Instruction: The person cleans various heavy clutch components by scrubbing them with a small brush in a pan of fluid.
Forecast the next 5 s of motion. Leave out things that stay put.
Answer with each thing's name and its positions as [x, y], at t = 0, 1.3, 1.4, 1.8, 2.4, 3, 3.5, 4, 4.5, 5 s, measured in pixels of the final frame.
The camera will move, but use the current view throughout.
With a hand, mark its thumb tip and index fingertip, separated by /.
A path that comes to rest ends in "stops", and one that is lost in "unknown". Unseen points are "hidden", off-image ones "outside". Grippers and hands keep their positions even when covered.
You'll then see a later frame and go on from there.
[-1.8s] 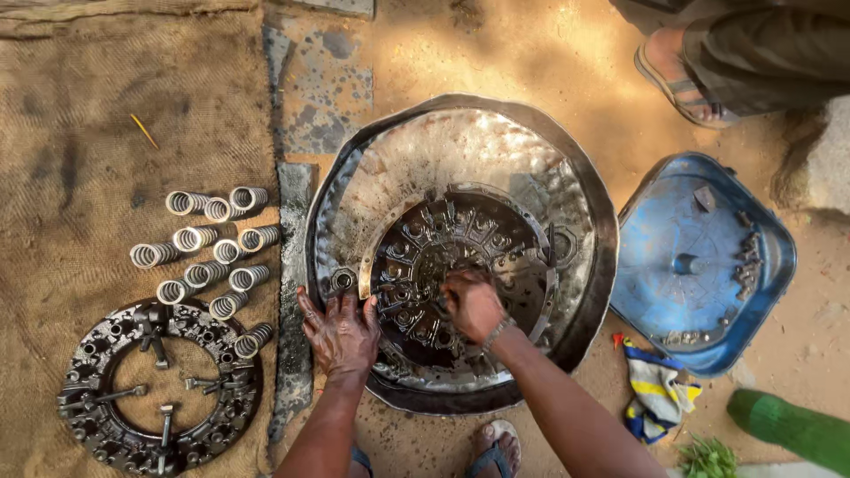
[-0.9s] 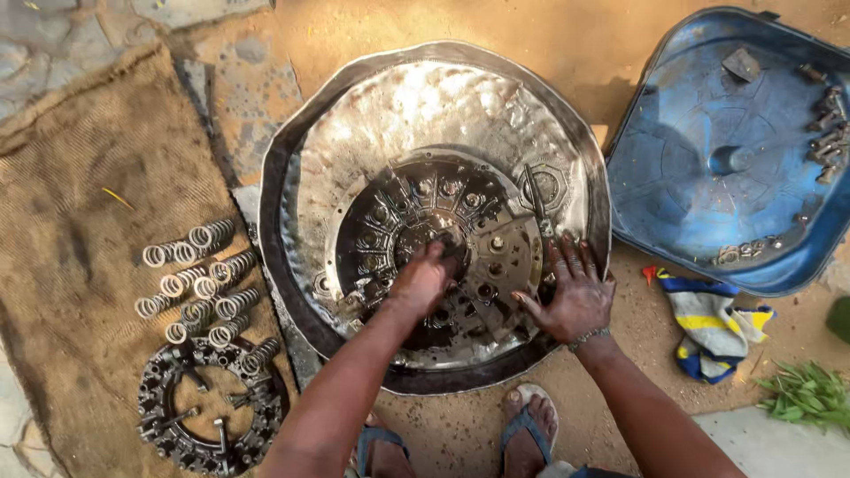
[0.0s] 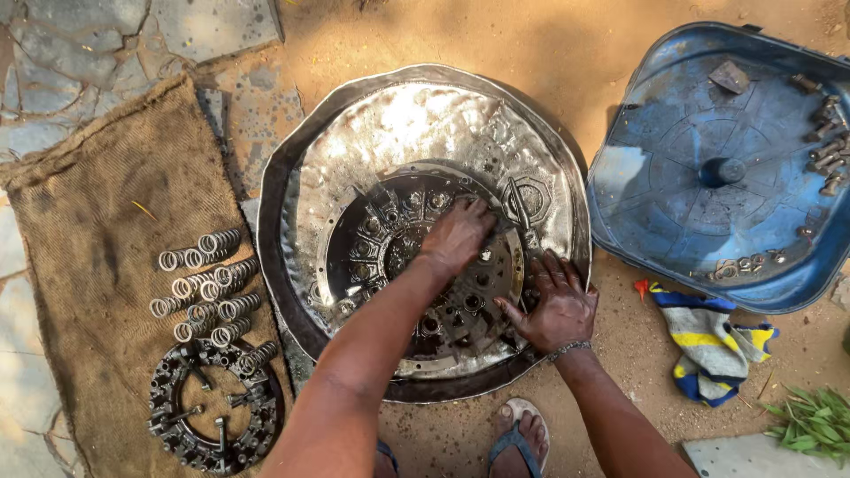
small dark scrubbing rag: [483, 208] [453, 207] [457, 209] [431, 239] [442, 224] [440, 213] [441, 250] [468, 214] [484, 231] [478, 240]
left hand: [463, 230]/[496, 210] [450, 211]/[454, 216] [463, 219]/[465, 216] [423, 231]/[420, 239] [427, 238]/[440, 228] [430, 247]/[443, 244] [450, 263]/[441, 239] [451, 251]/[471, 226] [463, 250]/[468, 248] [455, 254]/[473, 239]

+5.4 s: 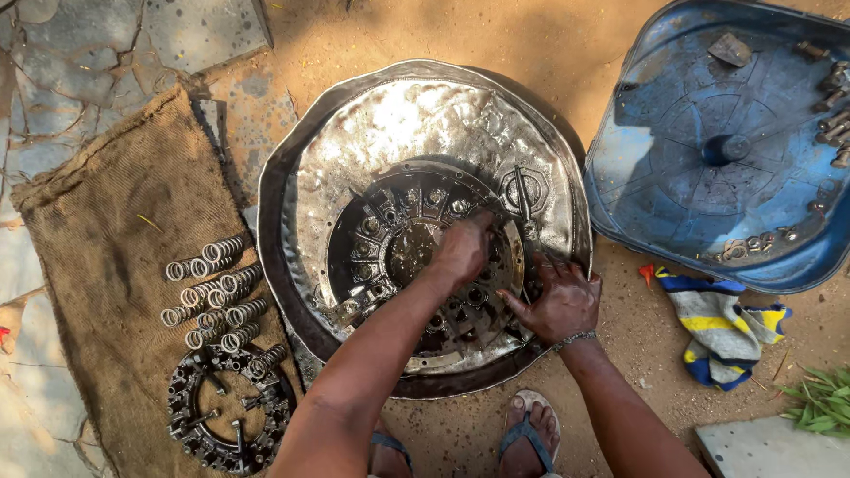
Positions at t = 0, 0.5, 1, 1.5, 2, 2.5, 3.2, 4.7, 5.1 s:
small dark scrubbing rag: [487, 219] [476, 226] [421, 258] [494, 248] [495, 291] [509, 262] [469, 275] [483, 256] [491, 252]
left hand: [467, 239]/[490, 216] [451, 246]/[472, 233] [419, 268]/[430, 253] [493, 267]/[508, 252] [495, 300]/[504, 301] [514, 263]/[517, 255] [438, 276]/[456, 261] [498, 278]/[481, 245] [475, 273]/[479, 273]
right hand: [501, 298]/[540, 253] [503, 297]/[541, 246] [504, 298]/[543, 249] [515, 294]/[546, 250] [540, 287]/[545, 252] stops

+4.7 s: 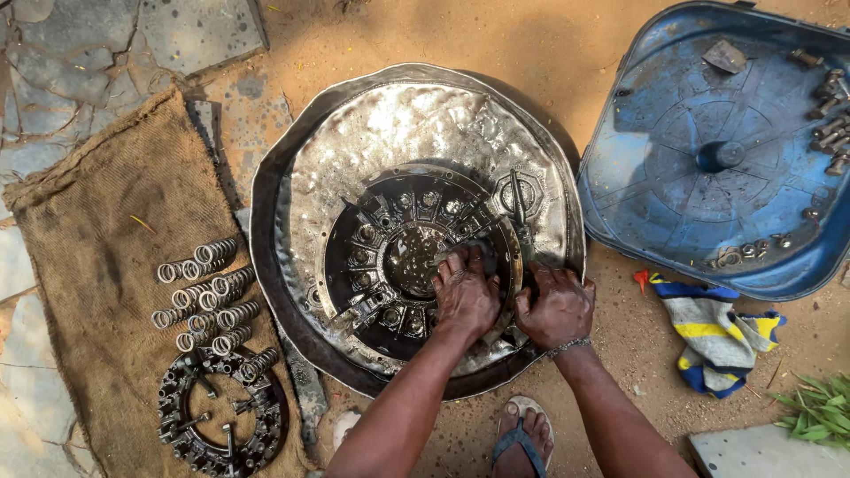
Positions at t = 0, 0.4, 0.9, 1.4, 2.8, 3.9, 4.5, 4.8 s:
small dark scrubbing rag: [474, 256] [483, 252] [493, 248] [489, 252] [482, 238] [478, 269] [474, 257] [469, 261]
left hand: [489, 279]/[472, 245] [466, 273]/[471, 273] [470, 269]/[477, 268] [488, 266]/[488, 241] [450, 261]/[448, 267] [456, 293]/[465, 294] [469, 275]/[472, 287] [492, 282]/[502, 271]

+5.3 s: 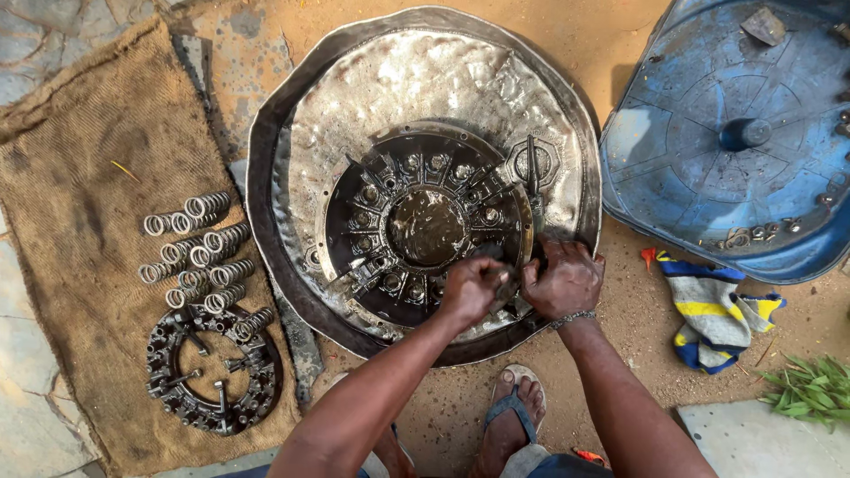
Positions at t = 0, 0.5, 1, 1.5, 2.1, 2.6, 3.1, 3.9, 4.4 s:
small dark scrubbing rag: [502, 279] [505, 282] [517, 249] [489, 266] [474, 238] [492, 258] [443, 220] [466, 275] [471, 287]
left hand: [497, 276]/[505, 274] [510, 283]/[507, 286] [526, 245]/[519, 251] [482, 288]/[498, 284] [461, 264]/[469, 266] [473, 272]/[471, 284] [433, 245]/[455, 219] [479, 296]/[471, 285] [466, 309]/[471, 300]

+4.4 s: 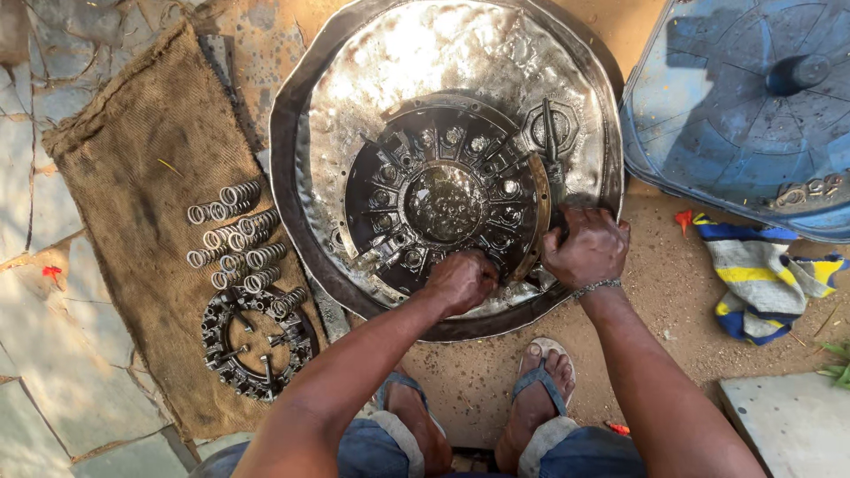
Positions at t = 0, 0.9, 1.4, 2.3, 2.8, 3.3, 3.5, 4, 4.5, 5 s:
small dark scrubbing rag: [486, 267] [468, 257] [485, 271] [427, 284] [462, 283] [470, 297] [474, 288] [481, 289] [472, 280] [447, 292]
left hand: [482, 289]/[487, 280] [455, 276]/[471, 263] [465, 280]/[470, 288] [432, 333]/[422, 284] [500, 326]/[473, 291] [492, 313]/[470, 294] [501, 302]/[473, 283] [506, 310]/[472, 281] [494, 311]/[470, 273] [445, 336]/[443, 288]

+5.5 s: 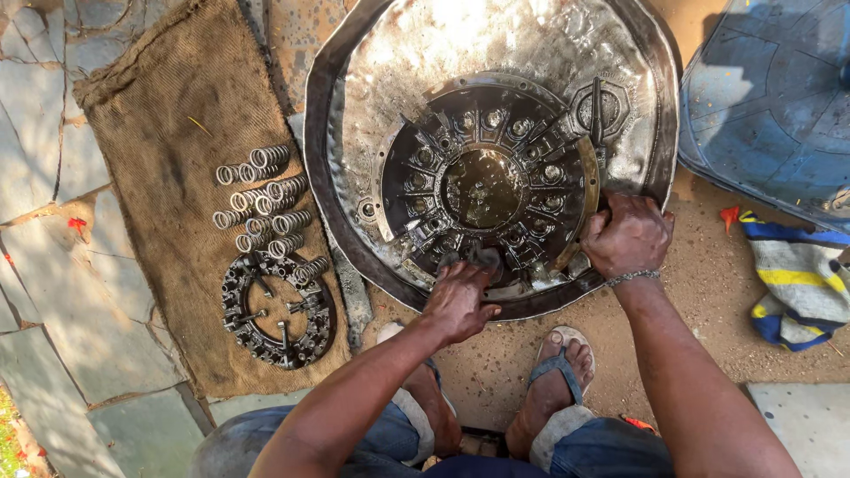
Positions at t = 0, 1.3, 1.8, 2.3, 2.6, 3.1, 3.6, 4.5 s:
small dark scrubbing rag: [483, 263] [487, 248] [497, 259] [524, 276] [520, 273] [391, 200] [407, 192] [596, 96]
left hand: [500, 312]/[490, 269] [495, 254]/[492, 245] [490, 272]/[501, 266] [541, 301]/[528, 261] [523, 301]/[534, 273] [394, 191]/[406, 182] [396, 214]/[389, 183] [599, 103]/[605, 84]

